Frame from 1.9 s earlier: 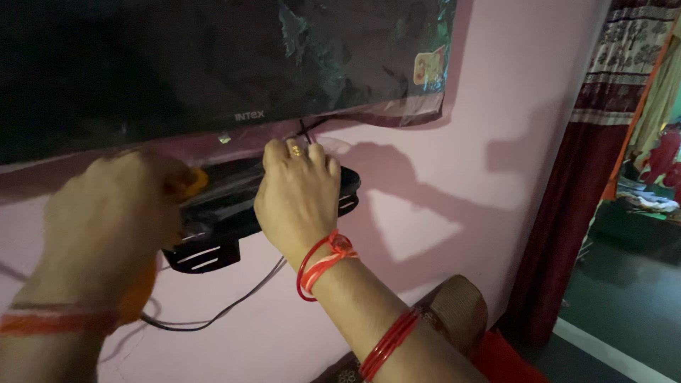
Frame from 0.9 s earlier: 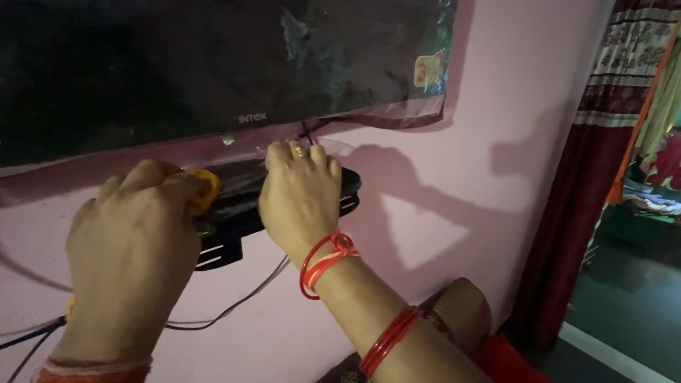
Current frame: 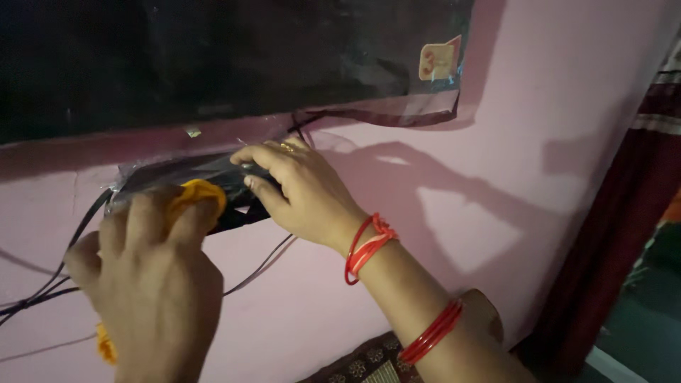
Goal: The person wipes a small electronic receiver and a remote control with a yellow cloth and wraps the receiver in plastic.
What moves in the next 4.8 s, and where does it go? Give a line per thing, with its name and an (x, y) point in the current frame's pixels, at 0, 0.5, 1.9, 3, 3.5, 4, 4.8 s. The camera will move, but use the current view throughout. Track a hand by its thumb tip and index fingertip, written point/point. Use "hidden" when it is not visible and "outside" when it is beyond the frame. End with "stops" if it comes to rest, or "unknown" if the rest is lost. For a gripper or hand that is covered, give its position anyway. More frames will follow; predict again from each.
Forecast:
yellow cloth: (196, 200) (245, 192) (195, 303) (200, 258) (210, 269) (184, 194) (202, 298)
black receiver in clear plastic: (208, 176) (202, 173) (185, 153) (191, 131) (189, 130) (194, 124) (196, 134)
left hand: (180, 228)/(199, 207) (242, 212)/(250, 204) (247, 202)/(245, 204) (228, 172)/(223, 156) (222, 180)/(208, 171) (191, 181)/(173, 186) (205, 200)/(233, 184)
right hand: (249, 181)/(239, 159) (264, 190)/(240, 161) (242, 144)/(223, 149) (244, 127)/(223, 121) (244, 131)/(217, 121) (249, 129)/(221, 117) (249, 141)/(223, 126)

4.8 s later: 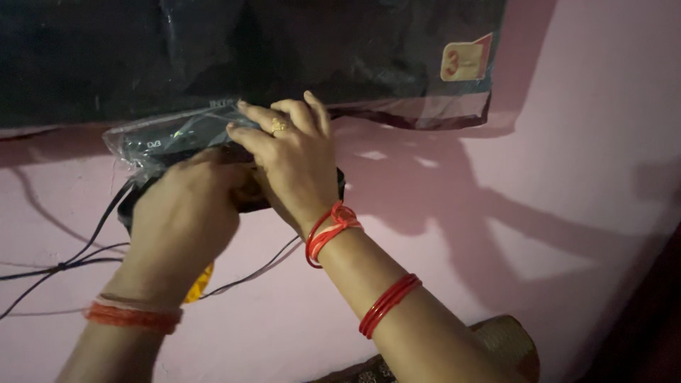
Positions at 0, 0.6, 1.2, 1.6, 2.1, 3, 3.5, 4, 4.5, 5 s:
yellow cloth: (200, 283) (204, 174) (157, 195) (96, 219) (107, 217) (92, 199) (94, 183) (100, 165) (103, 150) (99, 224)
black receiver in clear plastic: (208, 133) (219, 150) (221, 165) (204, 167) (236, 147) (238, 148) (238, 146) (240, 152) (239, 153) (245, 158)
left hand: (214, 194)/(243, 181) (186, 201)/(210, 190) (149, 229)/(170, 202) (77, 230)/(84, 202) (85, 225)/(100, 191) (111, 196)/(124, 182) (118, 187)/(133, 170) (105, 183)/(133, 175) (112, 167)/(132, 163) (85, 204)/(109, 173)
right hand: (257, 142)/(233, 127) (262, 155)/(245, 145) (257, 173)/(247, 168) (224, 168)/(222, 156) (142, 185)/(117, 162) (137, 128)/(124, 128) (160, 141)/(120, 155) (169, 163)/(147, 190) (166, 162)/(142, 184) (176, 163)/(144, 186)

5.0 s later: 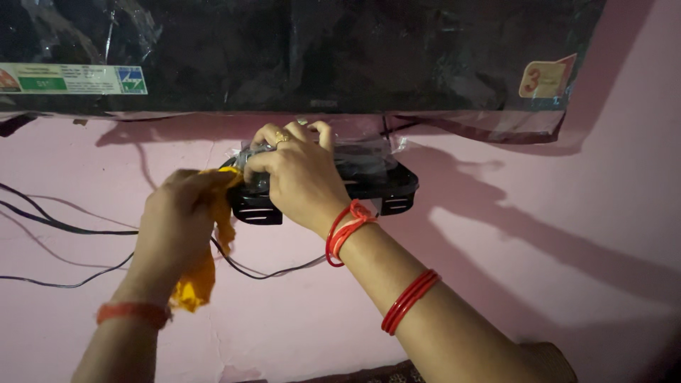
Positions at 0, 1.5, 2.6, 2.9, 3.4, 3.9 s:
yellow cloth: (217, 213) (224, 229) (246, 221) (246, 220) (248, 226) (349, 214)
black receiver in clear plastic: (332, 165) (332, 164) (335, 172) (337, 171) (340, 167) (346, 168)
left hand: (209, 196)/(227, 172) (222, 183)/(229, 158) (243, 240)/(243, 205) (245, 239)/(244, 208) (255, 255)/(255, 221) (349, 250)/(356, 215)
right hand: (279, 167)/(253, 184) (273, 172)/(258, 188) (278, 172)/(257, 187) (277, 174)/(258, 186) (280, 175)/(260, 191) (389, 182)/(370, 162)

